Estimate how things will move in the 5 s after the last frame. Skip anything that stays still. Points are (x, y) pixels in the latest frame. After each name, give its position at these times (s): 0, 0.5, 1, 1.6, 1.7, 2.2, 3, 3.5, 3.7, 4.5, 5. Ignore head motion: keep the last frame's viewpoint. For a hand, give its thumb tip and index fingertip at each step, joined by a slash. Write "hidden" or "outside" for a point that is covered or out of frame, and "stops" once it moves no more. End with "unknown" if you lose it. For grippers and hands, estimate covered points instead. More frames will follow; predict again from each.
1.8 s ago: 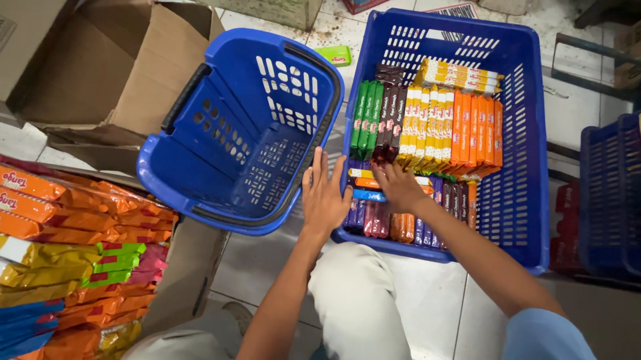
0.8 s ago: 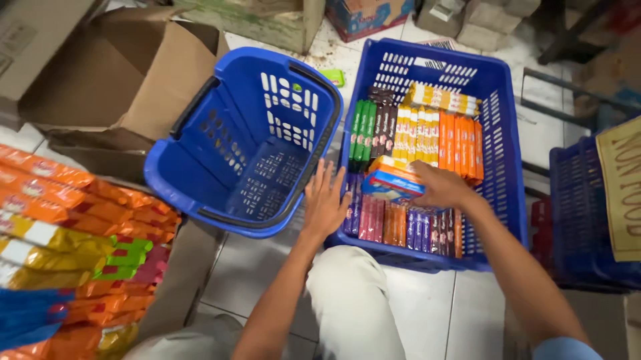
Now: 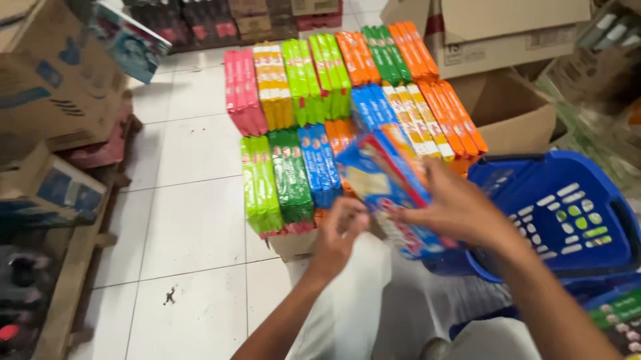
bunch of blue, orange and yellow wafer packs: (393, 190) (331, 121) (346, 138) (349, 136) (348, 138) (350, 136) (352, 135) (353, 136) (351, 145) stops
left hand: (366, 215)/(367, 211) (324, 150)/(320, 143) (335, 142)/(320, 122) (367, 183)/(332, 135) (370, 186)/(333, 132) (379, 183)/(340, 130) (345, 145)/(326, 135) (347, 141)/(331, 136) (348, 161)/(341, 152) (552, 316)/(559, 299) (578, 323)/(566, 295)
right hand: (392, 218)/(419, 176) (322, 149)/(349, 117) (367, 117)/(378, 89) (488, 138)/(466, 138) (486, 134)/(469, 140) (481, 122)/(473, 137) (500, 135)/(466, 136) (500, 135)/(466, 137) (516, 144)/(482, 136) outside (560, 325)/(612, 306)

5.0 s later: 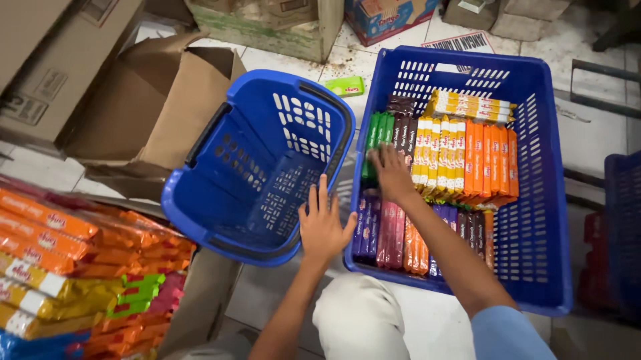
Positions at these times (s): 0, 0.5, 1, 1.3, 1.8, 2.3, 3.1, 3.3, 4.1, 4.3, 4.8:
bunch of green wafer packs: (379, 138) (380, 139) (379, 144) (377, 178) (392, 210) (404, 210) outside outside outside outside outside
left hand: (355, 211)/(335, 195) (354, 212)/(334, 195) (353, 211)/(333, 195) (354, 211)/(333, 195) (352, 210)/(331, 195) (350, 215)/(333, 194) outside outside outside outside outside
right hand: (368, 194)/(372, 149) (375, 178)/(367, 162) (376, 182)/(367, 165) (378, 212)/(367, 197) (412, 254)/(400, 220) (395, 226)/(412, 204) outside/(119, 316) (109, 304)/(88, 279) (91, 203)/(90, 201) (89, 205)/(91, 199) (93, 201)/(94, 199)

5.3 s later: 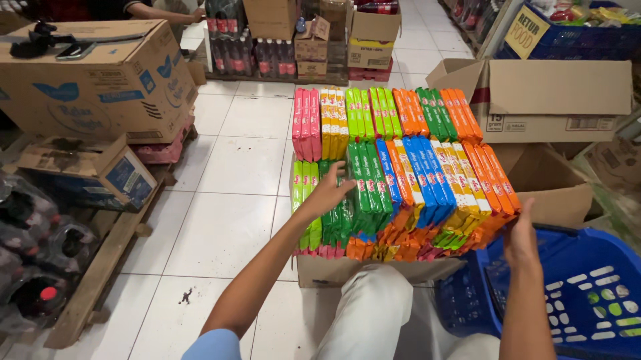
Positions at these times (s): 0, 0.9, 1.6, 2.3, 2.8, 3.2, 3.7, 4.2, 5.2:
bunch of dark brown wafer packs: outside outside outside outside outside outside outside (488, 282) (317, 189)
left hand: (355, 181)/(346, 164) (361, 184)/(350, 173) (378, 221)/(375, 213) outside outside outside outside (485, 307)/(457, 268) (324, 184)/(284, 164)
right hand: (532, 199)/(496, 195) (534, 197)/(496, 195) (552, 217)/(532, 203) outside outside outside outside (443, 349)/(487, 328) (525, 220)/(527, 215)

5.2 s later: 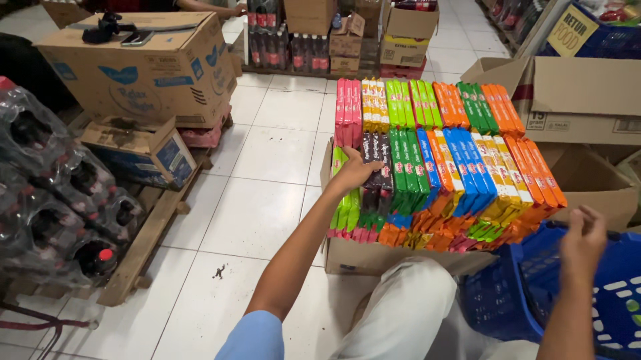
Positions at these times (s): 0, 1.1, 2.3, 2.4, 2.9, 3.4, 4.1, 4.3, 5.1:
bunch of yellow and white wafer packs: hidden hidden outside outside outside (582, 262) (336, 169) (347, 175) (352, 176)
left hand: (383, 163)/(343, 144) (411, 188)/(412, 192) outside outside outside (606, 294)/(559, 249) (338, 168)/(326, 166) (350, 169)/(341, 167) (347, 154)/(346, 158)
right hand: (579, 212)/(580, 207) (625, 268)/(614, 256) outside outside outside (547, 321)/(597, 308) (595, 241)/(598, 229) (586, 231)/(592, 222) (584, 208)/(572, 200)

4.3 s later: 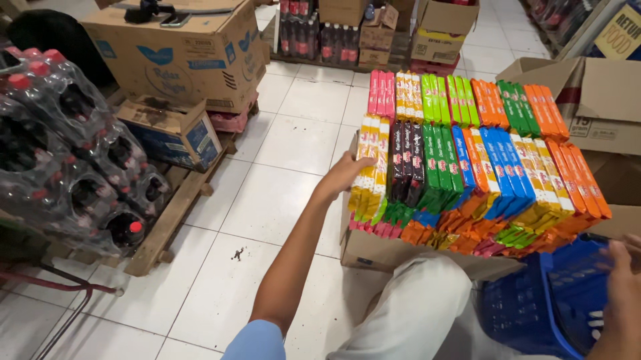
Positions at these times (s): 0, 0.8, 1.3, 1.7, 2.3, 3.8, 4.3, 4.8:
left hand: (376, 160)/(366, 158) (373, 145)/(371, 150) (370, 148)/(365, 152) (362, 147)/(360, 156) (365, 154)/(367, 160) (554, 335)/(552, 336) outside outside
right hand: (615, 242)/(622, 234) (615, 219)/(601, 210) (611, 221)/(598, 213) (611, 224)/(597, 214) (610, 224)/(601, 213) outside outside outside

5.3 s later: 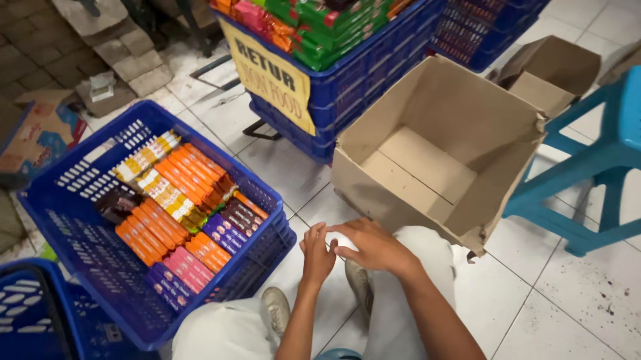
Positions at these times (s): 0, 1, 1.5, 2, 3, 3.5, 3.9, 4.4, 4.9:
bunch of yellow and white wafer packs: (167, 197) (167, 197) (167, 197) (167, 197) (167, 197) (157, 195) (158, 204) (178, 187) (377, 199)
large empty cardboard box: (437, 155) (437, 155) (437, 155) (439, 165) (403, 203) stops
left hand: (335, 241)/(333, 231) (258, 240)/(249, 239) (316, 232)/(307, 218) (364, 224)/(365, 197) (276, 236)/(265, 229) (175, 243)/(171, 244) (146, 259)/(125, 263) (155, 257)/(136, 261) (184, 250)/(175, 249)
right hand: (334, 253)/(332, 233) (257, 224)/(256, 217) (341, 215)/(344, 194) (396, 241)/(392, 235) (250, 197)/(247, 192) (178, 223)/(186, 200) (180, 240)/(183, 212) (213, 196)/(217, 185) (387, 221)/(392, 202)

